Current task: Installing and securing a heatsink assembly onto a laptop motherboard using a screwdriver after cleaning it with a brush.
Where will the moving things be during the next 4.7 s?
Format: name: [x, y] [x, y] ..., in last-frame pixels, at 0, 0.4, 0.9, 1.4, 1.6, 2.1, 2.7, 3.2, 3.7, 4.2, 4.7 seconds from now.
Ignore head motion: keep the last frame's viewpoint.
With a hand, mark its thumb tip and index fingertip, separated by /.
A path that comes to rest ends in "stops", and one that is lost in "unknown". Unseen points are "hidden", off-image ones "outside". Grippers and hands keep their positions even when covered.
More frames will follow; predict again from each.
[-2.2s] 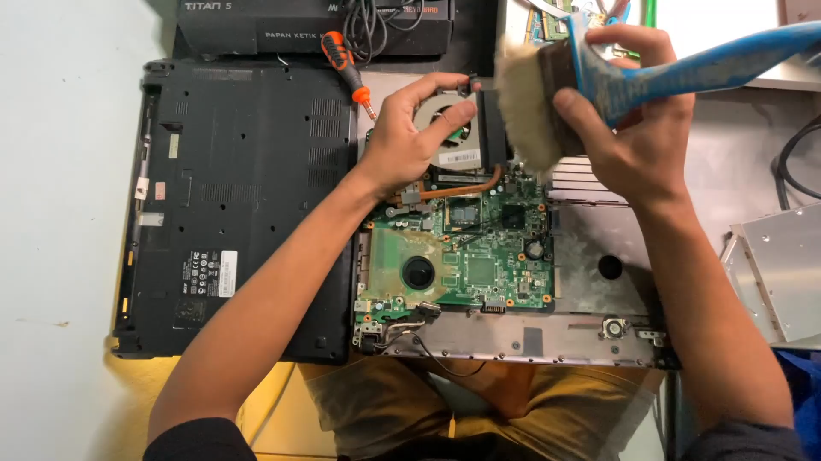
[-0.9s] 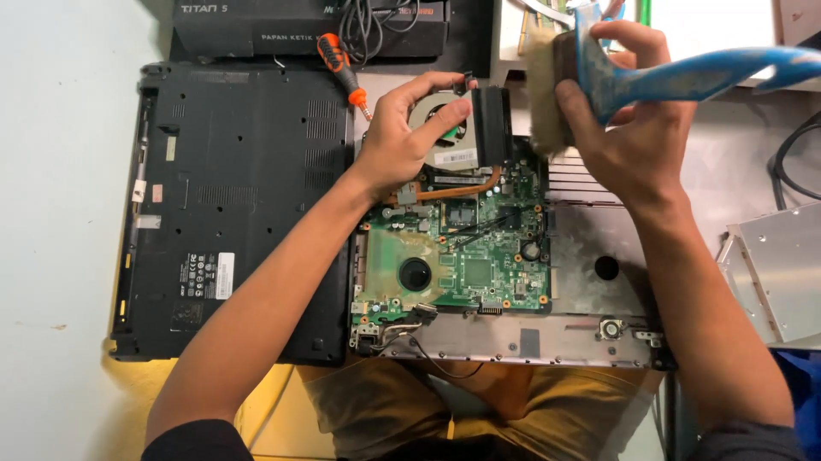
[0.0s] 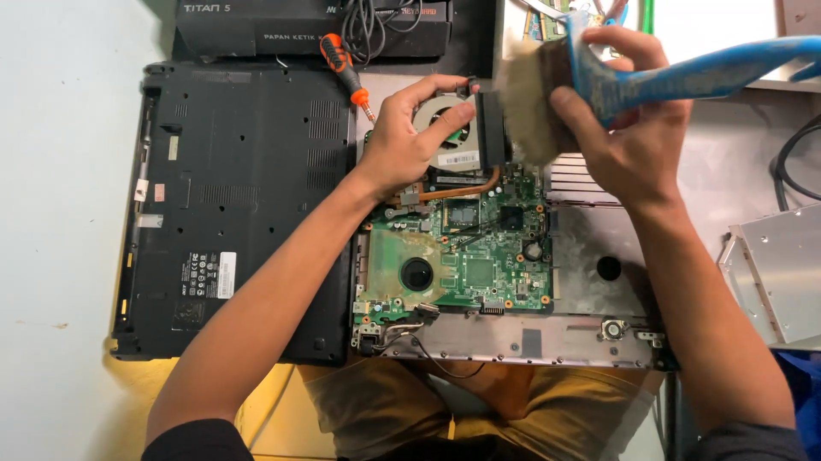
blue-handled paint brush: [616, 90] [626, 84] [487, 174] [690, 59] [645, 62] [627, 87] [622, 86] [600, 123] [627, 101] [625, 126] [604, 115]
heatsink and fan assembly with copper pipe: [455, 138] [458, 136] [429, 151] [478, 100] [505, 152] [503, 139] [493, 126] [442, 118] [456, 122] [449, 121] [447, 119]
left hand: [472, 107]/[473, 86] [474, 109]/[477, 86] [383, 72]/[476, 96] [491, 93]/[486, 61] [462, 152]/[517, 161] [478, 208]/[501, 155] [511, 143]/[499, 97] [458, 113]/[468, 68] [472, 125]/[474, 86] [469, 114]/[472, 76] [470, 112]/[474, 69]
right hand: [557, 92]/[586, 46] [569, 83]/[607, 37] [433, 192]/[437, 133] [616, 55]/[657, 10] [598, 66]/[620, 31] [561, 113]/[554, 65] [566, 97]/[581, 45] [535, 118]/[562, 69] [572, 83]/[600, 32] [565, 115]/[598, 64] [546, 98]/[570, 53]

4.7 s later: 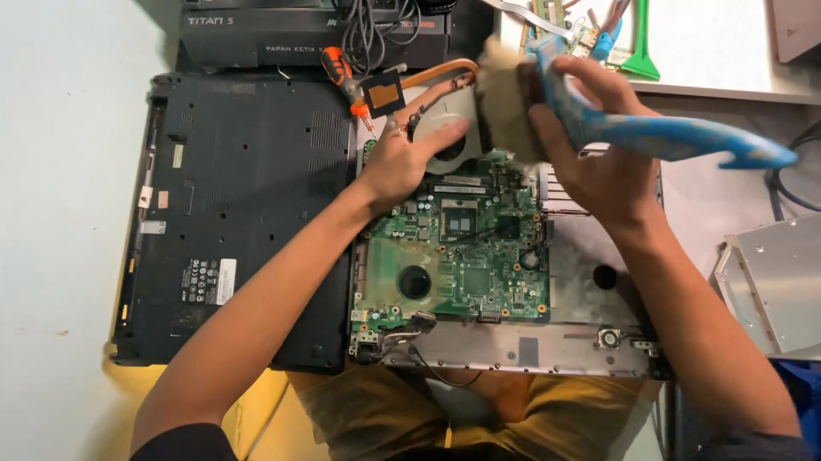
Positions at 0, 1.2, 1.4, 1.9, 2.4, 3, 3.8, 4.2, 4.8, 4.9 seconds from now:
blue-handled paint brush: [597, 125] [538, 165] [500, 187] [513, 173] [546, 154] [567, 146] [530, 183] [517, 201] [507, 202] [515, 178]
heatsink and fan assembly with copper pipe: [444, 128] [444, 124] [450, 112] [450, 111] [448, 118] [458, 128] [472, 124] [472, 125] [477, 127] [470, 125]
left hand: [466, 122]/[470, 80] [459, 127]/[462, 79] [405, 87]/[468, 72] [414, 80]/[464, 103] [424, 87]/[481, 98] [453, 114]/[484, 136] [456, 113]/[483, 138] [449, 103]/[489, 100] [451, 116]/[495, 118] [445, 111]/[485, 105]
right hand: [540, 109]/[562, 66] [491, 142]/[508, 113] [451, 192]/[458, 152] [474, 156]/[480, 132] [493, 148]/[520, 101] [505, 156]/[520, 104] [491, 198]/[486, 163] [500, 189]/[474, 163] [488, 203]/[463, 175] [504, 190]/[495, 150]

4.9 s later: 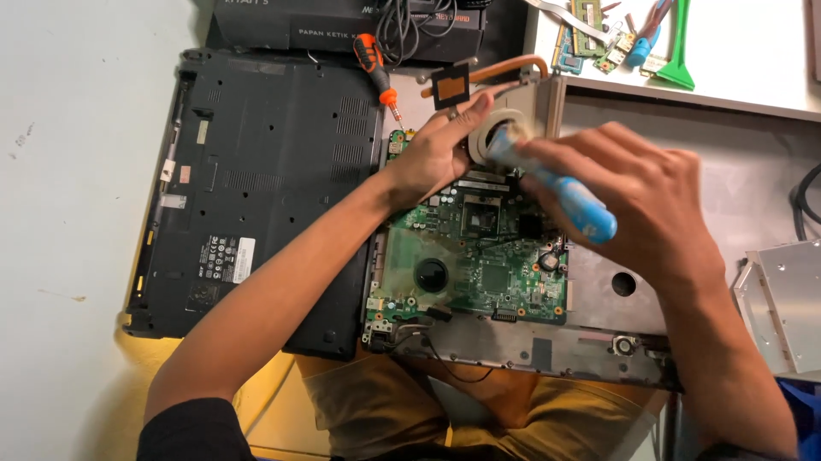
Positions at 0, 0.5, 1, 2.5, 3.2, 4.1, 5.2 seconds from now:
blue-handled paint brush: [545, 177] [642, 131] [559, 170] [568, 183] [543, 175] [587, 147] [578, 64]
heatsink and fan assembly with copper pipe: [503, 120] [494, 120] [500, 118] [506, 126] [507, 124] [492, 123] [509, 175]
left hand: [481, 104]/[517, 102] [481, 93]/[511, 79] [484, 102]/[518, 90] [489, 113]/[519, 121] [491, 109]/[527, 124] [482, 100]/[514, 83] [519, 155]/[535, 152]
right hand: [532, 187]/[527, 147] [598, 136]/[624, 89] [521, 166]/[524, 138] [523, 185]/[519, 156] [524, 175]/[524, 136] [546, 131]/[557, 109] [500, 70]/[519, 13]

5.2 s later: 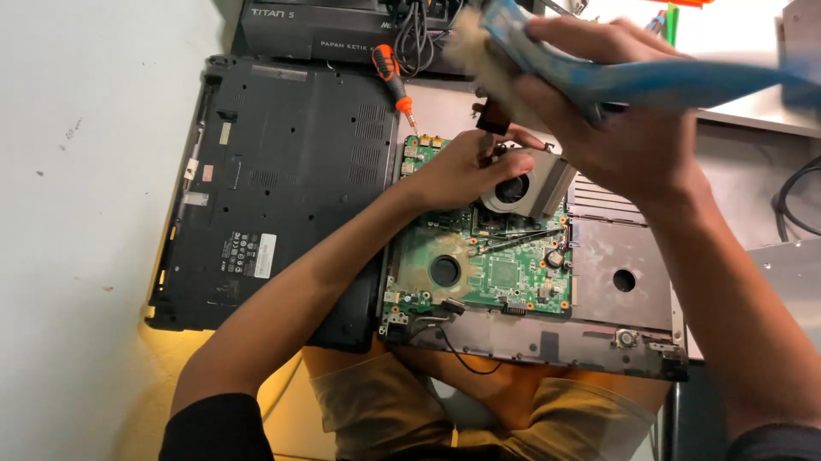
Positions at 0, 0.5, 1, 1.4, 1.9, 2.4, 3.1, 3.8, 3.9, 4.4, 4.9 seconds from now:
blue-handled paint brush: [584, 77] [752, 117] [756, 132] [774, 147] [715, 185] stops
heatsink and fan assembly with copper pipe: [520, 177] [517, 175] [519, 176] [564, 186] [551, 276] [441, 280] [474, 280] [504, 281] [490, 285] [411, 289] [423, 265]
black curved tweezers: [520, 239] [520, 239] [520, 239] [520, 239] hidden hidden hidden hidden hidden [521, 232] [554, 168]
left hand: [531, 158]/[543, 157] [530, 159]/[538, 159] [532, 158]/[535, 160] [575, 176]/[586, 160] [550, 297]/[565, 266] [354, 291]/[405, 261] [405, 313]/[405, 267] [475, 334]/[398, 219] [473, 314]/[398, 223] [386, 262]/[396, 217] [413, 228]/[438, 210]
right hand: [521, 77]/[540, 28] [725, 120]/[760, 110] [757, 127]/[785, 115] [741, 147]/[774, 107] [636, 343]/[546, 235] [477, 340]/[436, 245] [499, 333]/[490, 239] [472, 323]/[537, 262] [462, 351]/[517, 276] [525, 243]/[517, 222] [524, 215]/[552, 184]

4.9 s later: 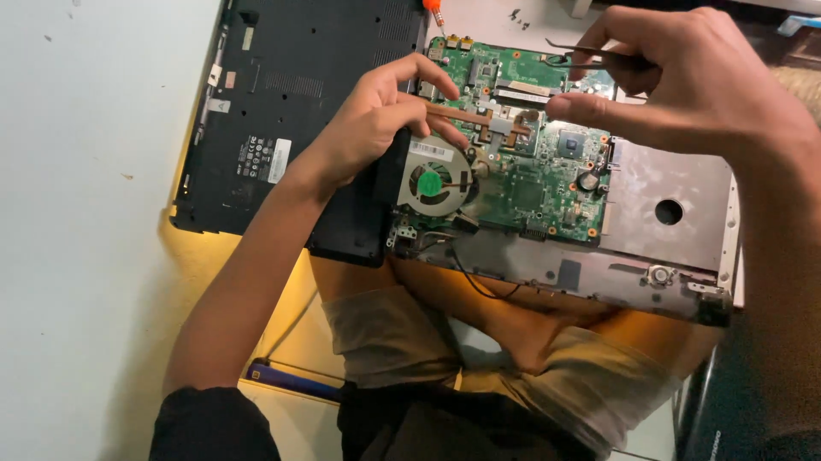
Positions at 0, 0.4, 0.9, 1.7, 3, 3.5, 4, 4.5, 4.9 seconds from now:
heatsink and fan assembly with copper pipe: [434, 166] [452, 167] [446, 183] [466, 171] stops
black curved tweezers: [597, 58] [588, 98] [548, 115] [558, 94] [550, 99] [567, 89] [571, 95] [603, 55] [564, 103]
left hand: [425, 123]/[454, 102] [447, 123]/[471, 102] [451, 138]/[459, 127] [463, 146]/[470, 125] [439, 215]/[458, 152] [473, 260]/[455, 230] [442, 214]/[446, 196] [465, 213]/[500, 146] [460, 225]/[489, 160]
right hand: [554, 117]/[592, 83] [549, 127]/[547, 136] [530, 146]/[551, 163] [540, 122]/[569, 141] [534, 128]/[568, 138] [542, 112]/[602, 122] [544, 109]/[575, 119] [575, 57]/[609, 70] [526, 114]/[533, 107]

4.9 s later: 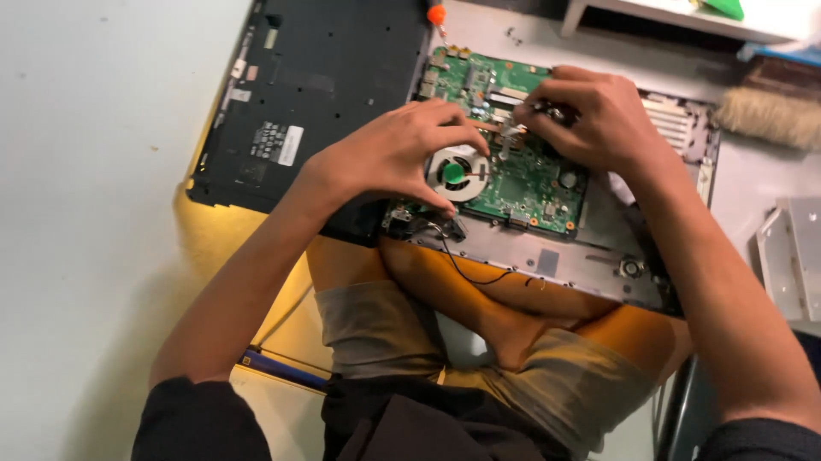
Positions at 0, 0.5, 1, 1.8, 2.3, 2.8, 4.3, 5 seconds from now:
heatsink and fan assembly with copper pipe: [459, 163] [475, 136] [490, 121] stops
black curved tweezers: [552, 111] [570, 85] [571, 80] [577, 77] [577, 84] [576, 85] [573, 88] [571, 91]
left hand: [452, 214]/[481, 155] [468, 188]/[483, 124] [486, 172]/[497, 121] [456, 230]/[454, 214] [443, 219]/[442, 217] [445, 217]/[444, 210] [435, 205]/[439, 210] [439, 205]/[436, 213]
right hand: [516, 118]/[524, 113] [542, 85]/[543, 93] [547, 86]/[555, 87] [552, 84]/[606, 102] [548, 88]/[600, 99] [548, 90]/[592, 93] [546, 95]/[602, 106] [544, 100]/[592, 109]

